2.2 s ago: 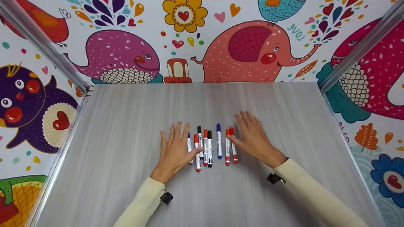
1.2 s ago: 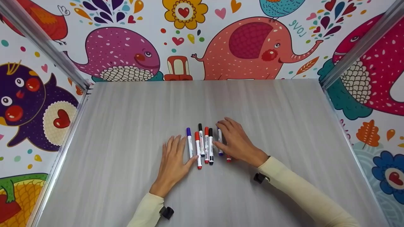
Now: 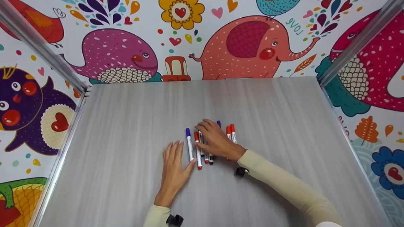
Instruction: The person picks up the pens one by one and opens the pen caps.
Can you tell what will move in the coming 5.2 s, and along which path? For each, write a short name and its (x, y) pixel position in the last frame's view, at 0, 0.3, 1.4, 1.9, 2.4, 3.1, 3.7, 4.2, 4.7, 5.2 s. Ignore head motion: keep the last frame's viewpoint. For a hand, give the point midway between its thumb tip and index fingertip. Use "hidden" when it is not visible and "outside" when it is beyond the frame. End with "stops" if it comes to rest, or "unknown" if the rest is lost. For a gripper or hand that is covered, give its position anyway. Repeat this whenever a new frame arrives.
white marker with blue ink: (190, 146) (190, 146) (190, 147) (190, 147) (197, 150) (210, 153) (215, 155) (213, 150) (212, 151) (212, 153)
blue marker cap: (188, 132) (188, 132) (188, 132) (190, 133) (197, 133) (209, 133) (217, 133) (223, 136) (226, 142) (226, 150)
left hand: (189, 154) (192, 156) (192, 158) (189, 158) (195, 158) (210, 159) (217, 161) (218, 154) (217, 155) (218, 157)
right hand: (194, 138) (192, 138) (186, 138) (188, 136) (194, 137) (206, 138) (214, 137) (219, 138) (219, 148) (219, 156)

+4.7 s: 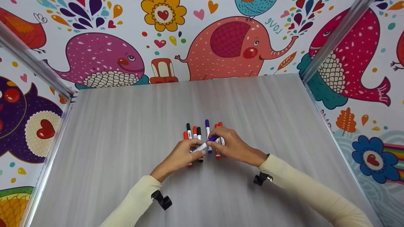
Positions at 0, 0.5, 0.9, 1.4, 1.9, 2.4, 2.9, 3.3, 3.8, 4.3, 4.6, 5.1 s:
white marker with blue ink: (199, 148) (200, 151) (203, 151) (205, 152) (203, 151) (202, 148) (200, 148) (196, 147) (192, 146) (185, 145) (181, 146) (172, 143)
blue marker cap: (213, 139) (214, 147) (215, 149) (216, 147) (217, 145) (218, 143) (223, 141) (224, 141) (225, 139) (226, 137) (228, 136) (233, 133)
left hand: (206, 152) (207, 155) (207, 154) (208, 154) (209, 154) (211, 150) (207, 150) (202, 150) (197, 149) (191, 148) (187, 148) (177, 146)
right hand: (207, 145) (208, 153) (208, 155) (209, 156) (209, 156) (212, 151) (216, 148) (217, 146) (219, 146) (221, 143) (223, 141) (229, 138)

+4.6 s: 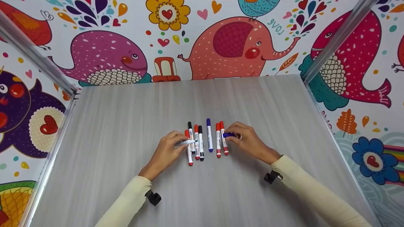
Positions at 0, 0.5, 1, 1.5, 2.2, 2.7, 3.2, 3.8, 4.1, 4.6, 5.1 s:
white marker with blue ink: (182, 143) (173, 141) (164, 139) (160, 140) (155, 137) (154, 137) (154, 138) stops
blue marker cap: (229, 135) (234, 132) (239, 130) (244, 129) (249, 128) stops
left hand: (188, 146) (178, 144) (171, 142) (165, 143) (160, 140) (159, 139) (159, 137) (165, 144) (168, 148) (179, 158) (182, 162)
right hand: (224, 140) (230, 137) (235, 135) (240, 134) (246, 132) (246, 132) (246, 129) (239, 128) (235, 128) (226, 129) (216, 130)

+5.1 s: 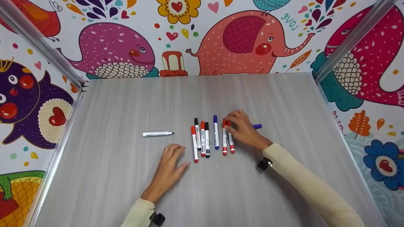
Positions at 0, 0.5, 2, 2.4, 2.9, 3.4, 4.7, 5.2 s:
white marker with red end: (195, 146) (195, 146) (194, 145) (194, 146) (196, 146) (201, 151) (205, 147) (207, 147)
red marker cap: (193, 130) (193, 130) (192, 130) (192, 130) (196, 127) (199, 131) (217, 135) (221, 140)
left hand: (187, 159) (192, 162) (196, 158) (196, 158) (195, 156) (201, 158) (209, 152) (210, 152)
right hand: (223, 127) (214, 128) (192, 133) (191, 133) (194, 131) (197, 135) (212, 138) (216, 143)

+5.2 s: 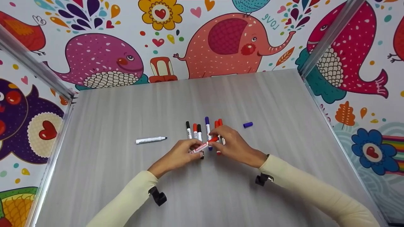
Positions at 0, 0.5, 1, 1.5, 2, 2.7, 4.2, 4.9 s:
white marker with red end: (200, 148) (201, 147) (204, 148) (206, 148) (205, 148) (205, 150) (179, 148) (165, 151)
red marker cap: (213, 140) (217, 143) (217, 146) (217, 147) (216, 147) (215, 149) (230, 139) (239, 136)
left hand: (204, 153) (205, 152) (207, 152) (209, 152) (210, 152) (208, 156) (183, 151) (168, 154)
right hand: (209, 143) (212, 146) (212, 150) (213, 152) (213, 152) (214, 152) (226, 144) (238, 142)

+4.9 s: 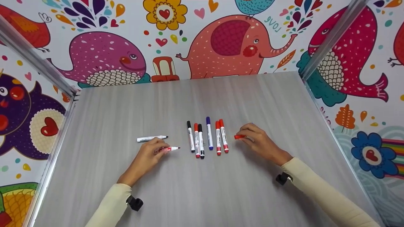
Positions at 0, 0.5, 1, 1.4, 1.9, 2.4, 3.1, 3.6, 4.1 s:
white marker with red end: (166, 149) (157, 151) (155, 152) (154, 151) (154, 151) (154, 150) (151, 146) stops
red marker cap: (239, 136) (245, 135) (249, 135) (251, 134) stops
left hand: (168, 153) (161, 155) (157, 155) (157, 155) (157, 154) (157, 152) (165, 152) (170, 152) (180, 151)
right hand: (238, 142) (243, 140) (247, 140) (249, 139) (250, 138) (250, 137) (242, 135) (237, 134) (231, 133)

